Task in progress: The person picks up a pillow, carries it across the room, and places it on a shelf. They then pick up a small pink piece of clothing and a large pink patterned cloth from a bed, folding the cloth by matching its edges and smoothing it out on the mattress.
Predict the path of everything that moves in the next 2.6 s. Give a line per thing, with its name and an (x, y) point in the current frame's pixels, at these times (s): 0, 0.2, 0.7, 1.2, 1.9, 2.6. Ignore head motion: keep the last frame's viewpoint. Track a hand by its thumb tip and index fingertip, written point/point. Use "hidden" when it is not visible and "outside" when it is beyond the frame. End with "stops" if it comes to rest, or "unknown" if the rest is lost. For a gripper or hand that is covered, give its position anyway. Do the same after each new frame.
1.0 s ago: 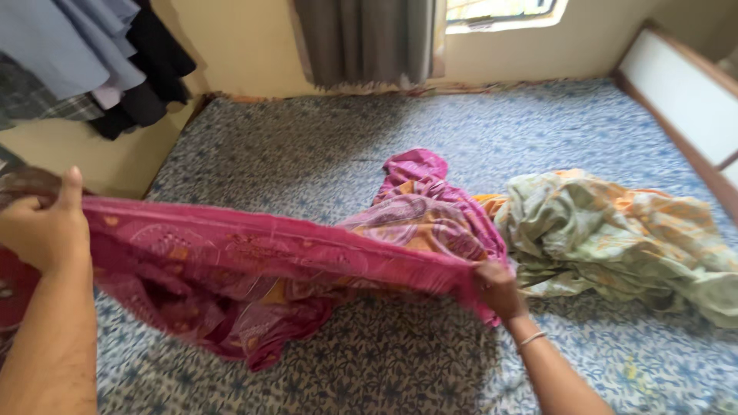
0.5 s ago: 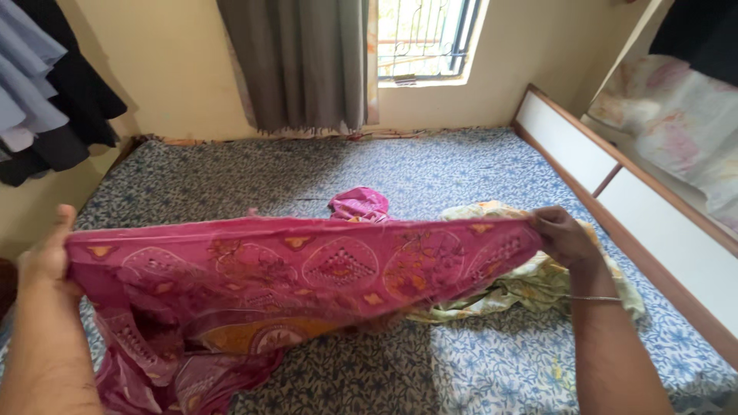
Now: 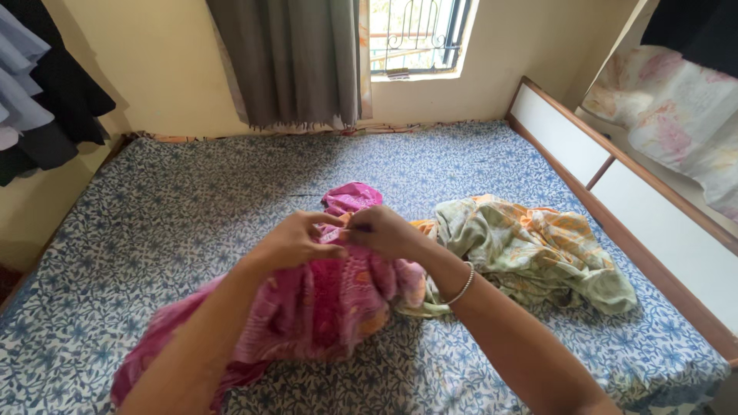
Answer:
large pink patterned cloth: (306, 305) (314, 303) (300, 292) (261, 286) (263, 270) (261, 288)
left hand: (335, 252)/(334, 226) (348, 257)/(344, 249) (298, 225)/(280, 235) (111, 169)/(117, 192) (135, 179)/(133, 206) (174, 190)/(161, 221)
right hand: (347, 237)/(354, 240) (336, 238)/(342, 238) (326, 283)/(332, 279) (336, 342)/(346, 337) (391, 199)/(379, 199) (331, 339)/(327, 319)

